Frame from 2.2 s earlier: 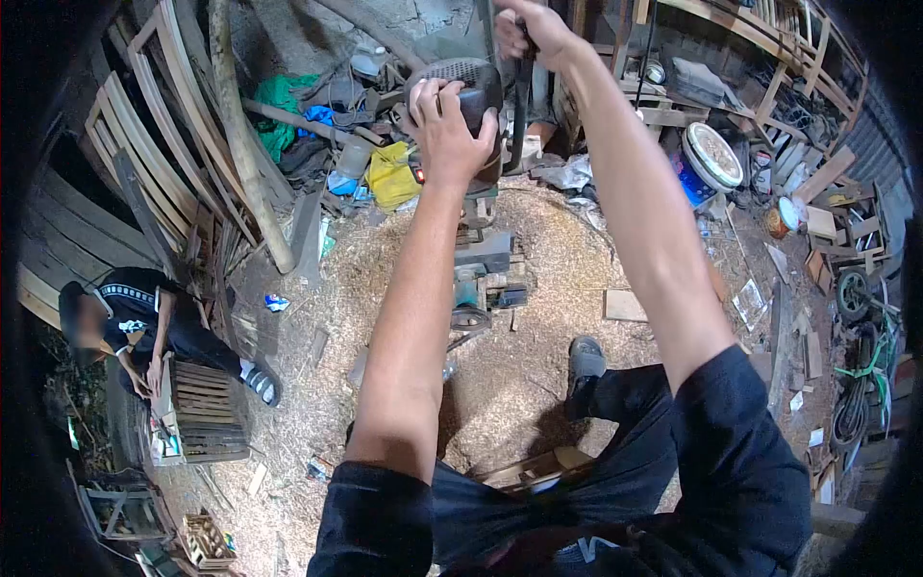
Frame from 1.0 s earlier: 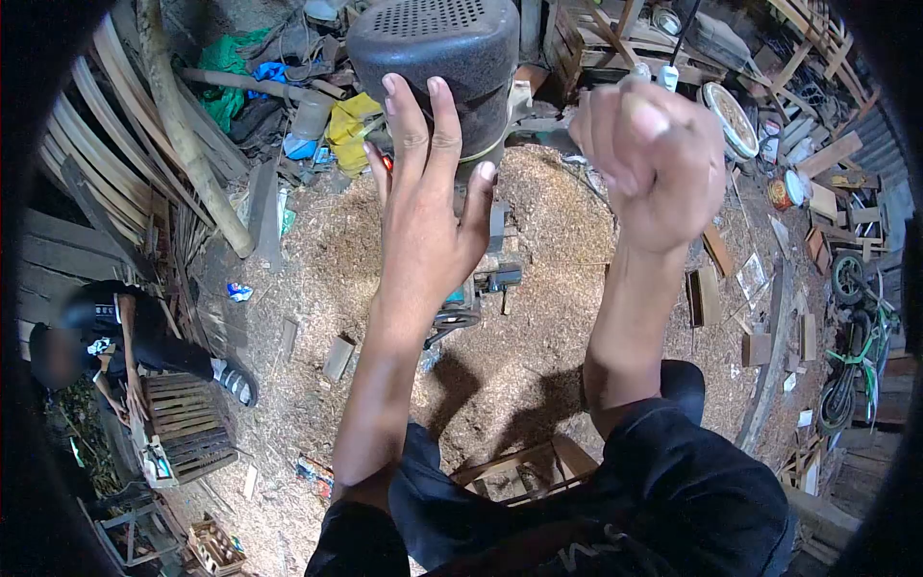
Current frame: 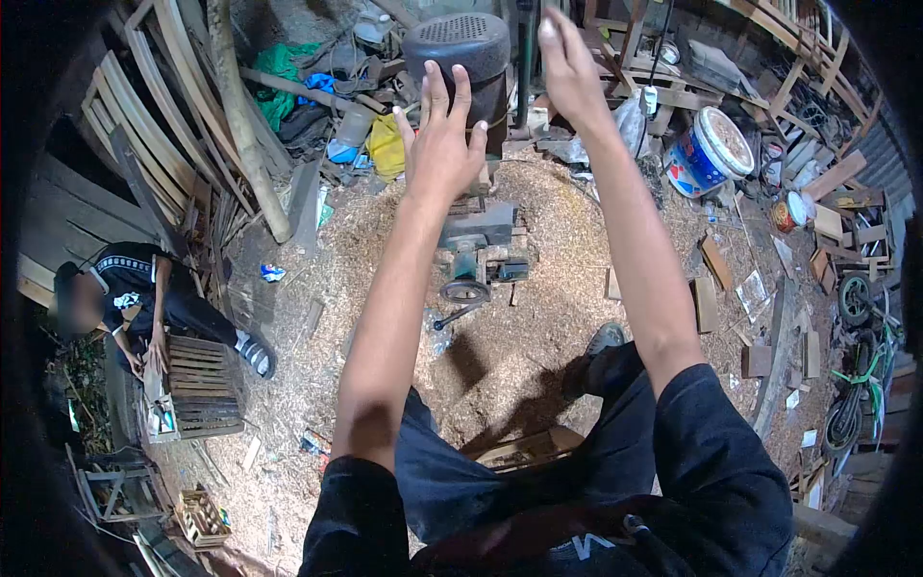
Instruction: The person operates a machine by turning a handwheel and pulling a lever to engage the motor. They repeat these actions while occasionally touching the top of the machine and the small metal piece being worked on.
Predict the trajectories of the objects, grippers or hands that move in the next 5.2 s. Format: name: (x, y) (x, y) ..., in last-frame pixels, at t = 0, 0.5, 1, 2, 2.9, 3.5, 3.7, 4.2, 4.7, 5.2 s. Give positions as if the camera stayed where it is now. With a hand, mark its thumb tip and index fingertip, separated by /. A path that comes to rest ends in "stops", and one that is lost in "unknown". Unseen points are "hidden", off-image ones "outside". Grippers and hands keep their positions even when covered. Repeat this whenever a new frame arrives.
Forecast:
long green feed lever with black grip: (525, 65) (525, 56) (525, 56) (525, 56) (525, 56) (525, 56) (518, 36) (528, 75) (530, 102) (534, 138)
dark cylindrical motor head: (461, 75) (463, 118) (463, 118) (463, 118) (463, 118) (471, 70) (476, 74) (470, 89) (463, 85) (466, 97)
left hand: (481, 125)/(460, 64) (430, 285)/(412, 265) (438, 331)/(436, 332) (443, 331)/(439, 332) (448, 102)/(394, 68) (476, 58)/(434, 32) (477, 61)/(435, 37) (472, 83)/(432, 49) (477, 134)/(446, 85) (475, 145)/(450, 97)
right hand: (544, 35)/(547, 20) (482, 279)/(482, 262) (481, 291)/(476, 278) (475, 291)/(474, 279) (534, 93)/(530, 92) outside outside outside/(532, 16) (538, 39)/(545, 68) (549, 126)/(558, 145)

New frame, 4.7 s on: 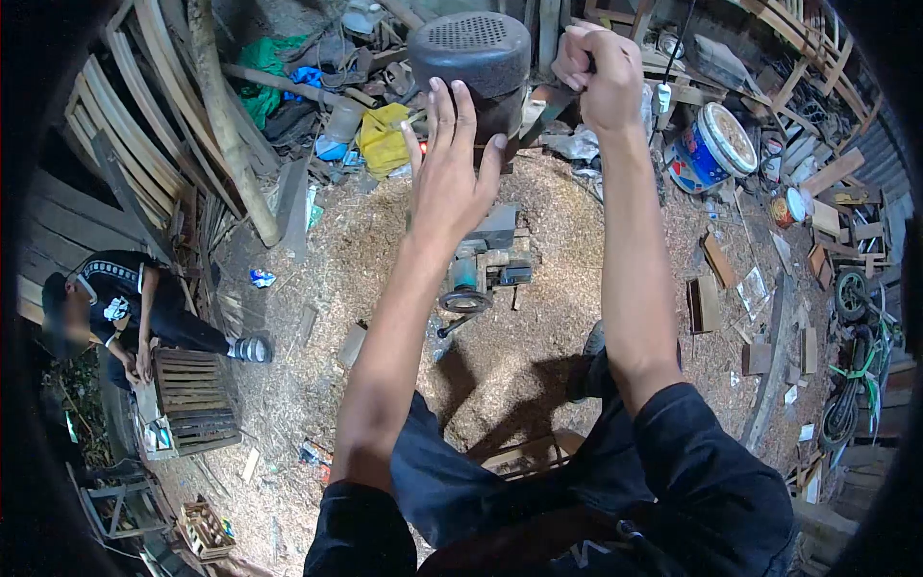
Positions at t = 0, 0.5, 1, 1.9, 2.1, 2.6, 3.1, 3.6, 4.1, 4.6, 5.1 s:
long green feed lever with black grip: (555, 104) (546, 138) (573, 107) hidden hidden hidden (550, 50) stops
dark cylindrical motor head: (473, 79) (478, 93) (472, 78) (479, 118) stops
round metal handwheel: (463, 301) (463, 301) (463, 301) (459, 300) (459, 299) (464, 299) (481, 297) (486, 297) stops
short lever with black ball knob: (443, 332) (443, 332) (443, 332) (440, 333) (441, 329) (445, 327) (467, 324) (485, 325) stops
dark slotted block on sliding table: (492, 224) (492, 224) (492, 224) (492, 224) (459, 227) (465, 225) (479, 228) stops
left hand: (495, 139)/(459, 80) (490, 151)/(462, 95) (489, 141)/(459, 87) (429, 329)/(420, 330) (442, 328)/(432, 330) (441, 323)/(436, 325) (470, 322)/(464, 321) (492, 324)/(484, 313) (470, 345)/(462, 321) (452, 232)/(410, 168) (447, 214)/(432, 190)
right hand: (575, 33)/(581, 67) (590, 139)/(595, 160) (627, 108)/(579, 97) (466, 309)/(471, 283) (465, 305)/(471, 284) (472, 306)/(478, 289) (511, 310)/(497, 284) (523, 323)/(511, 289) (525, 328)/(523, 298) (502, 241)/(516, 186) (525, 266)/(531, 241)

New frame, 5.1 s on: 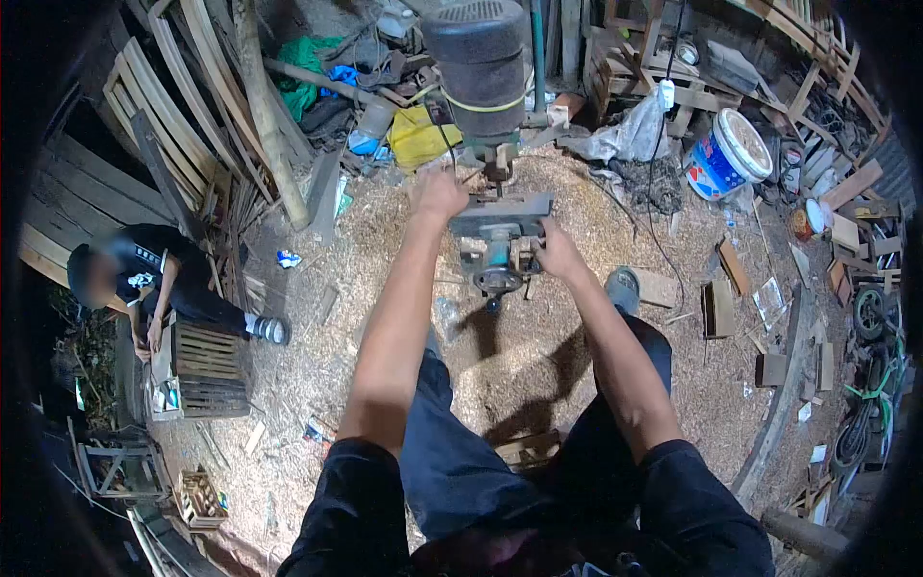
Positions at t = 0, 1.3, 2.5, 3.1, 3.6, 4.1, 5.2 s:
round metal handwheel: (498, 280) (510, 277) stops
left hand: (460, 189)/(448, 168) (491, 243)/(481, 231) (502, 245)/(500, 238) stops
right hand: (532, 243)/(539, 222) (571, 257)/(547, 255) (543, 264)/(534, 273) (529, 266)/(538, 271) (532, 262)/(536, 272) (533, 262)/(539, 270) (525, 266)/(544, 268)

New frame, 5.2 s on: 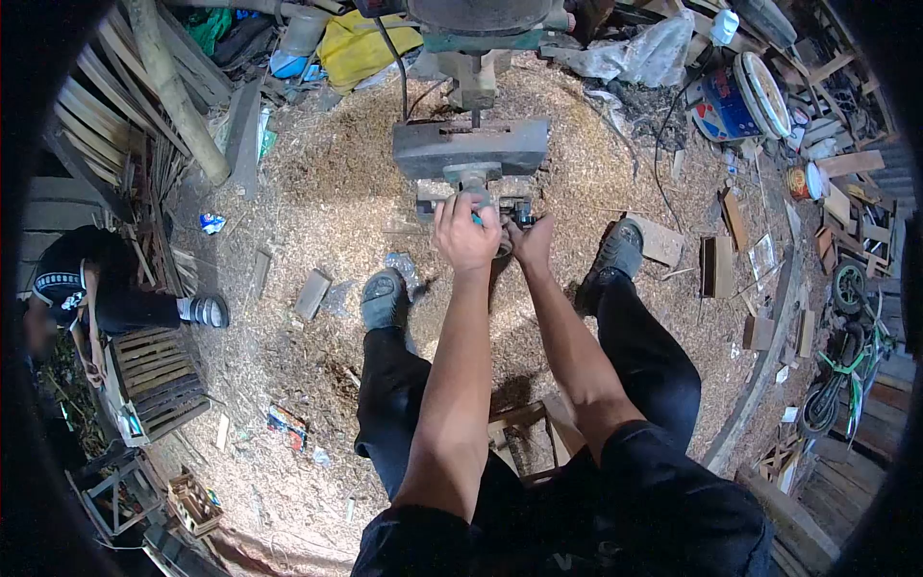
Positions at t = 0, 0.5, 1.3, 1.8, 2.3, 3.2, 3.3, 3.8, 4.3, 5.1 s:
round metal handwheel: (502, 244) (502, 244) (501, 247) (503, 246) (503, 246) (474, 234) (475, 233) (474, 233) (480, 241) (479, 241)
left hand: (478, 206)/(478, 201) (477, 205)/(478, 200) (476, 206)/(476, 200) (478, 206)/(476, 200) (478, 205)/(476, 200) (445, 210)/(447, 193) (446, 212)/(447, 195) (454, 220)/(449, 207) (496, 241)/(463, 211) (496, 240)/(461, 211)
right hand: (505, 217)/(531, 218) (511, 215)/(522, 227) (516, 212)/(516, 217) (518, 210)/(518, 216) (528, 212)/(511, 219) (504, 206)/(501, 199) (502, 211)/(499, 205) (507, 210)/(501, 212) (554, 207)/(531, 211) (578, 222)/(549, 223)

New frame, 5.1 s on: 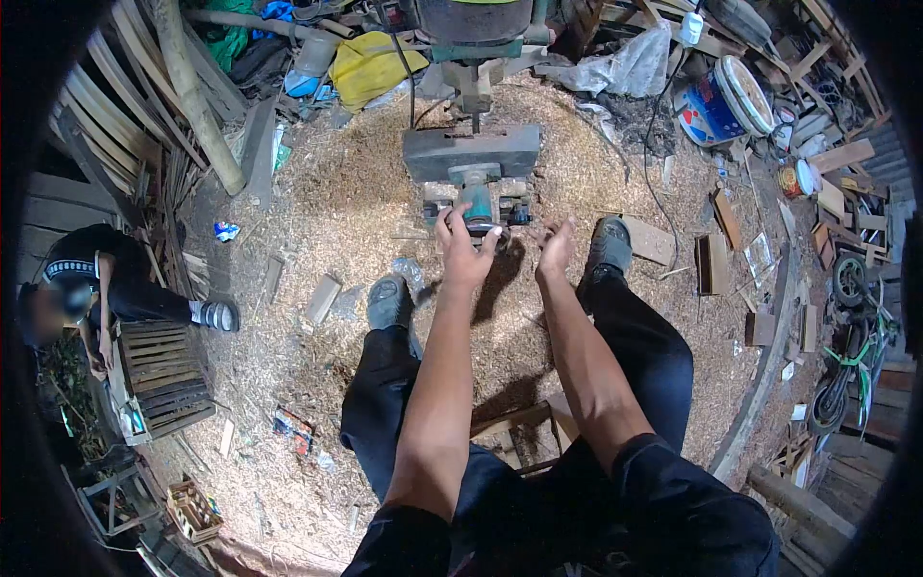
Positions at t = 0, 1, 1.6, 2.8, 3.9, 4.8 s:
dark cylindrical motor head: (473, 17) (473, 17) (473, 17) outside outside outside
left hand: (496, 230)/(464, 204) (443, 140)/(401, 78) (432, 85)/(386, 15) unknown
right hand: (571, 217)/(545, 220) (535, 68)/(535, 74) outside unknown

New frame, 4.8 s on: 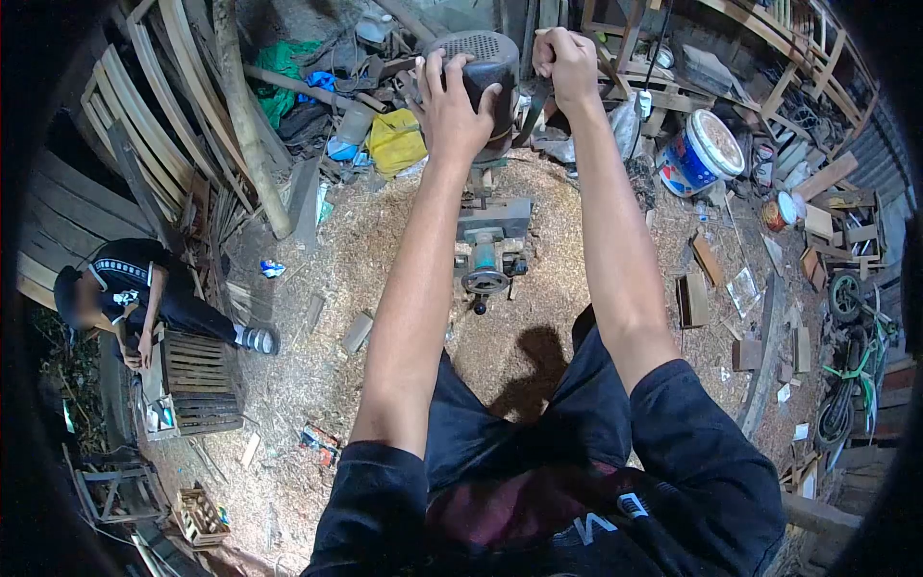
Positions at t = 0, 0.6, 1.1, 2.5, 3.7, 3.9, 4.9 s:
long green feed lever with black grip: (537, 104) (538, 112) (528, 112) (544, 142) (523, 87) stops
left hand: (496, 89)/(466, 58) (497, 90)/(465, 60) (493, 92)/(465, 60) (497, 94)/(473, 62) (452, 278)/(457, 276) (453, 278)/(460, 274) (458, 249)/(458, 240)
right hand: (546, 29)/(541, 54) (549, 46)/(551, 76) (551, 65)/(555, 94) (556, 98)/(554, 126) (476, 297)/(512, 273) (466, 299)/(487, 297) (520, 243)/(531, 251)

